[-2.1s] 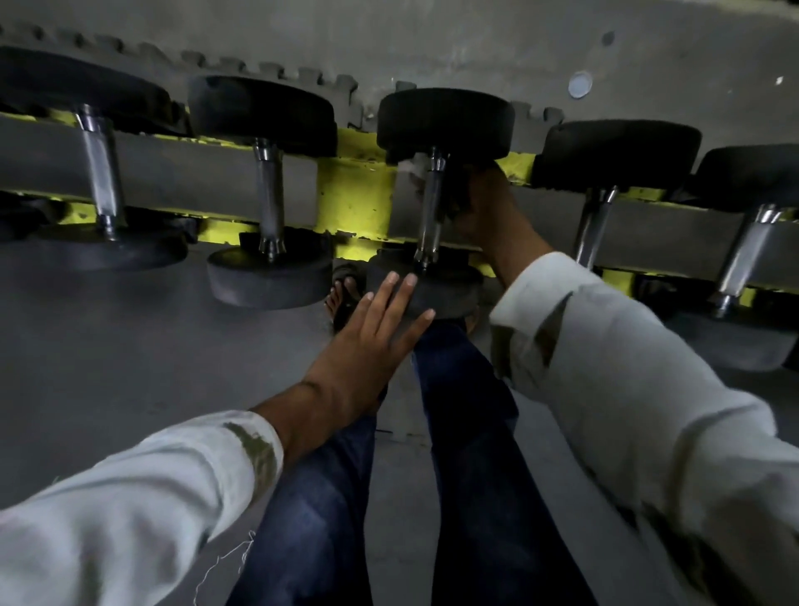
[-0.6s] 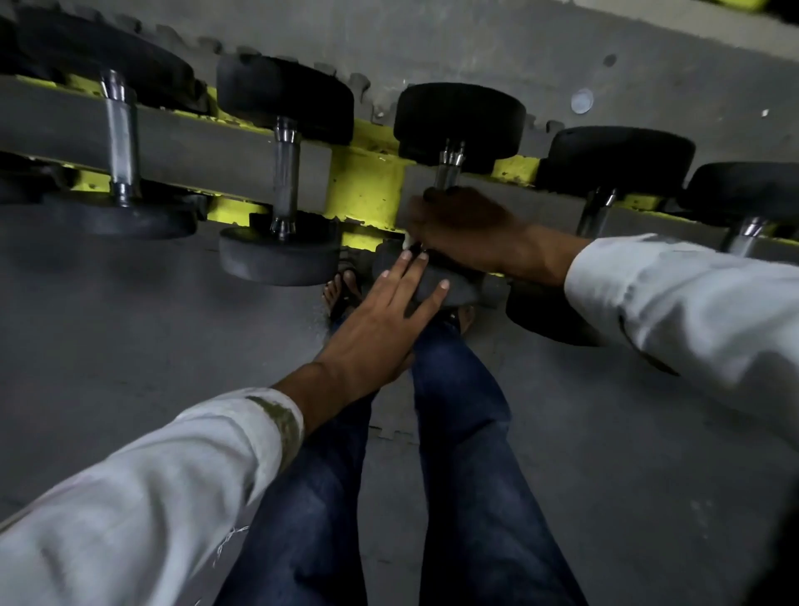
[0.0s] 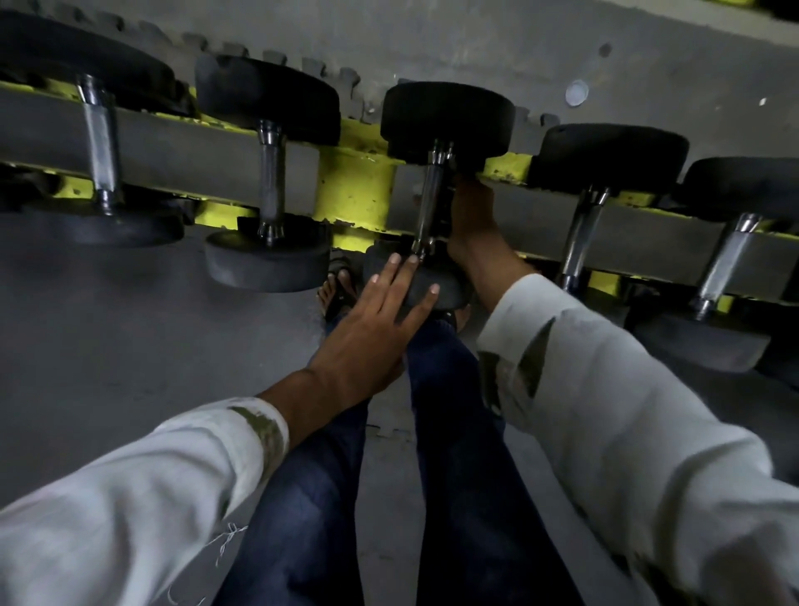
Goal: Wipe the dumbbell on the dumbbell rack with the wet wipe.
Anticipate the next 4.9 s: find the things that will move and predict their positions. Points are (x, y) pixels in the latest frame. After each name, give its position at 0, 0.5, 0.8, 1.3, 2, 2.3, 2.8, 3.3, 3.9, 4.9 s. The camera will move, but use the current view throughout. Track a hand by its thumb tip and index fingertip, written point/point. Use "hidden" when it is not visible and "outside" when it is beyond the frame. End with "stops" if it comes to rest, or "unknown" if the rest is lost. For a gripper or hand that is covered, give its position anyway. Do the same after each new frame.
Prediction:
crumpled white wet wipe: (419, 212) (435, 187) (445, 173) (438, 187) (429, 208) (419, 182) (403, 239) (423, 246) (427, 161) (398, 230)
left hand: (394, 345)/(427, 280) (388, 352)/(424, 280) (393, 352)/(426, 280) (409, 320)/(418, 258) (412, 301)/(415, 250) (413, 300)/(416, 249) (407, 300)/(411, 251) (402, 299)/(407, 253) (406, 303)/(410, 256) (401, 309)/(406, 258)
right hand: (448, 176)/(437, 180) (466, 179)/(464, 183) (458, 175)/(455, 180) (447, 229)/(446, 246) (437, 210)/(443, 214) (443, 194)/(432, 186) (413, 223)/(413, 218) (429, 250)/(435, 243) (455, 168)/(432, 167) (410, 244)/(414, 244)

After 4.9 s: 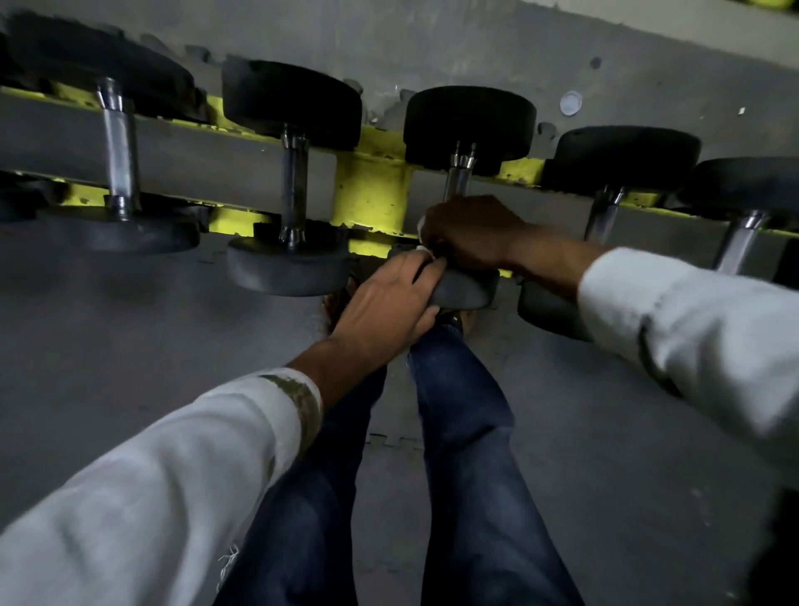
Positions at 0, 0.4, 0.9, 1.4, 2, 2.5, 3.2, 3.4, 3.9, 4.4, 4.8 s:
crumpled white wet wipe: (423, 232) (465, 237) (442, 170) (455, 161) hidden hidden (487, 238) (586, 244) (604, 247) (603, 235) (614, 222)
left hand: (429, 310)/(433, 259) (429, 308)/(434, 257) (431, 309)/(438, 256) (428, 308)/(435, 255) (417, 316)/(429, 258) (419, 309)/(432, 255) (457, 318)/(466, 267) (523, 340)/(536, 293) (585, 335)/(614, 295) (578, 339)/(609, 294) (587, 330)/(590, 283)
right hand: (436, 245)/(438, 245) (465, 246)/(473, 242) (479, 161)/(457, 169) (472, 190)/(463, 166) (439, 232)/(437, 233) (467, 230)/(467, 235) (487, 239)/(485, 231) (572, 239)/(577, 240) (608, 266)/(602, 247) (600, 244)/(600, 236) (623, 237)/(617, 228)

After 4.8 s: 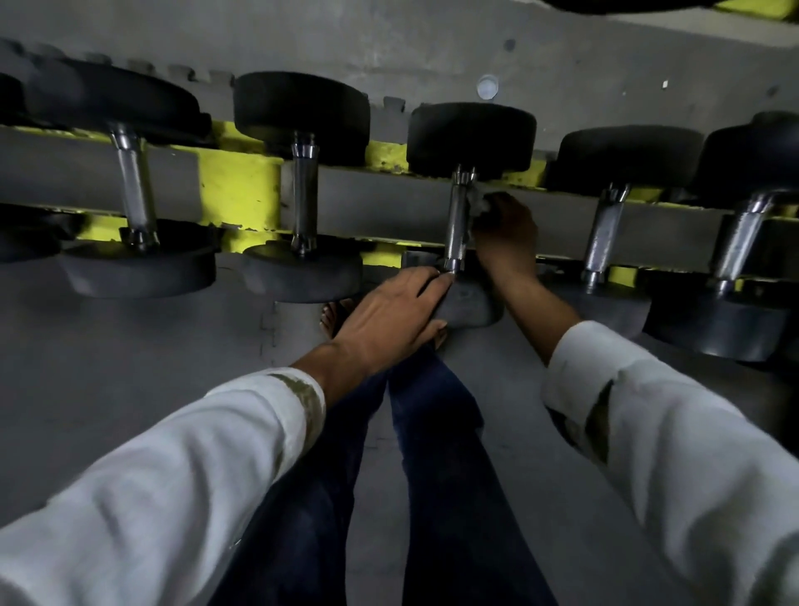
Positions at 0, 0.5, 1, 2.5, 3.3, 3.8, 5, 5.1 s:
crumpled white wet wipe: (476, 204) (476, 230) (478, 201) hidden (450, 222) (455, 204) (464, 260) (474, 253)
left hand: (442, 317)/(444, 268) (438, 320)/(448, 273) (458, 321)/(457, 274) (449, 332)/(458, 276) (455, 327)/(461, 275) (454, 327)/(461, 274) (451, 333)/(461, 274) (450, 334)/(461, 275)
right hand: (483, 219)/(482, 210) (472, 249)/(466, 247) (477, 219)/(468, 209) (440, 261)/(437, 259) (472, 237)/(464, 220) (467, 210)/(460, 203) (475, 258)/(476, 259) (473, 258)/(473, 265)

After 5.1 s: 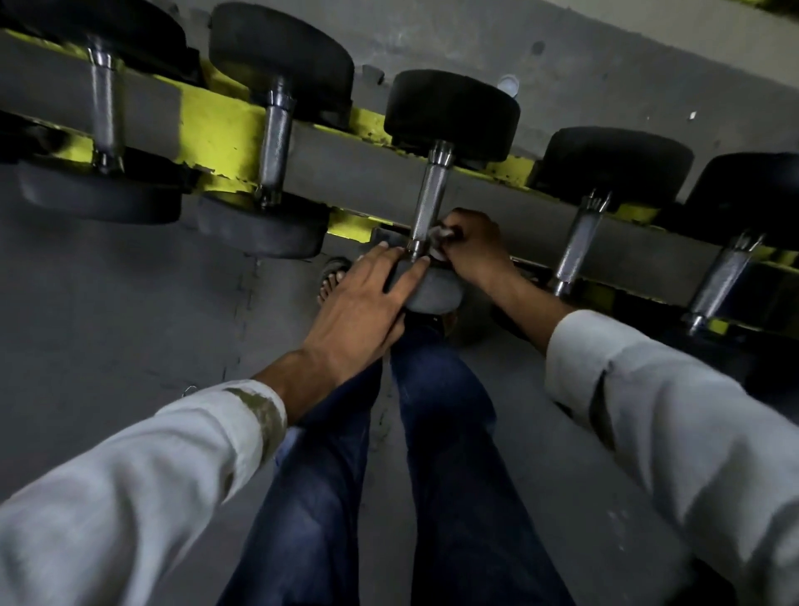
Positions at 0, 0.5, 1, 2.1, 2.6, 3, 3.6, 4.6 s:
crumpled white wet wipe: (439, 239) (425, 187) (422, 189) hidden (442, 233) (444, 237) (459, 175) (410, 205)
left hand: (395, 315)/(415, 255) (393, 314)/(420, 253) (388, 313)/(419, 250) (370, 332)/(402, 274) (382, 324)/(409, 264) (387, 324)/(413, 264) (393, 329)/(418, 260) (412, 311)/(418, 260)
right hand: (437, 244)/(437, 251) (444, 176)/(449, 174) (440, 200)/(432, 183) (398, 238)/(398, 234) (437, 247)/(439, 233) (458, 224)/(456, 217) (454, 193)/(445, 190) (421, 198)/(420, 199)

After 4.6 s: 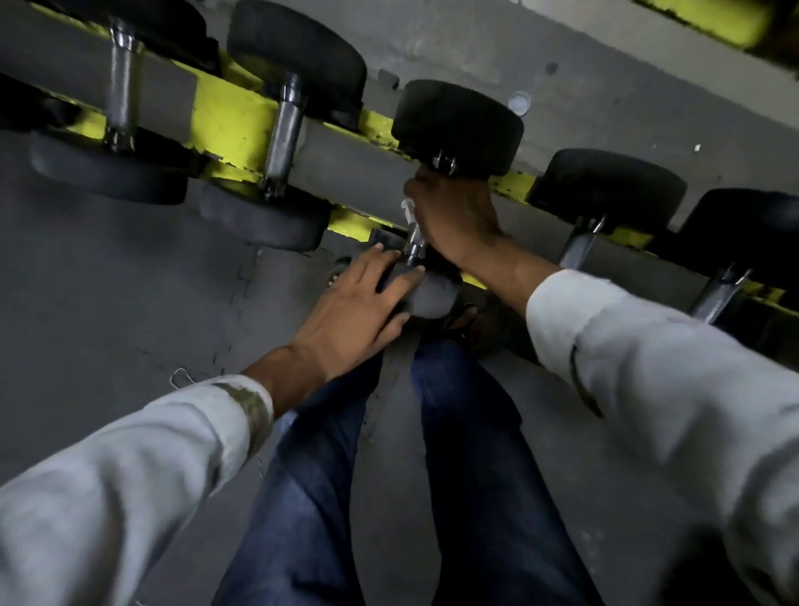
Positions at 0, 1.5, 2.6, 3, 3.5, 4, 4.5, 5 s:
crumpled white wet wipe: (409, 210) (431, 253) (431, 184) (409, 200) (418, 209) (427, 217) (436, 226) (444, 174)
left hand: (402, 314)/(411, 264) (369, 321)/(397, 265) (374, 319)/(402, 263) (371, 326)/(401, 266) (376, 331)/(403, 269) (376, 339)/(404, 269) (381, 341)/(403, 268) (371, 339)/(403, 269)
right hand: (420, 204)/(420, 205) (435, 248)/(428, 250) (440, 208)/(433, 182) (417, 199)/(422, 205) (402, 223)/(401, 223) (407, 247)/(411, 246) (440, 231)/(443, 219) (452, 176)/(438, 176)

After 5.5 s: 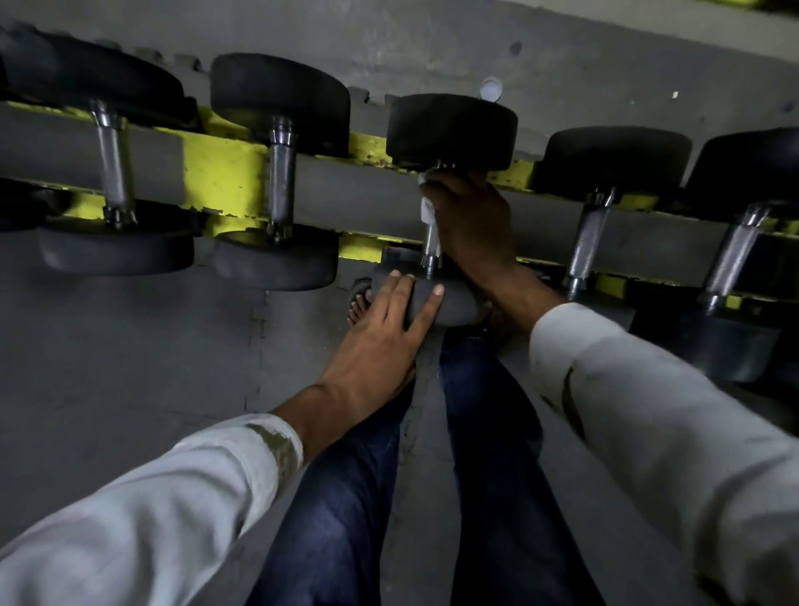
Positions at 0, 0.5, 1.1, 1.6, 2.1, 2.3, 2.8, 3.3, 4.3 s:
crumpled white wet wipe: (427, 200) (457, 250) (568, 283) (587, 253) (575, 242) (573, 201) (584, 222) (570, 281) (587, 276)
left hand: (404, 357)/(428, 284) (416, 353)/(437, 284) (557, 391)/(598, 317) (571, 391)/(602, 315) (564, 390)/(598, 317) (565, 392)/(598, 317) (563, 386)/(602, 319) (557, 387)/(599, 321) (554, 397)/(592, 322)
right hand: (438, 210)/(428, 190) (471, 258)/(450, 245) (596, 299)/(565, 290) (604, 255)/(594, 248) (589, 266)/(582, 245) (590, 217)/(592, 203) (607, 242)/(597, 209) (586, 268)/(584, 266) (579, 285)/(579, 287)

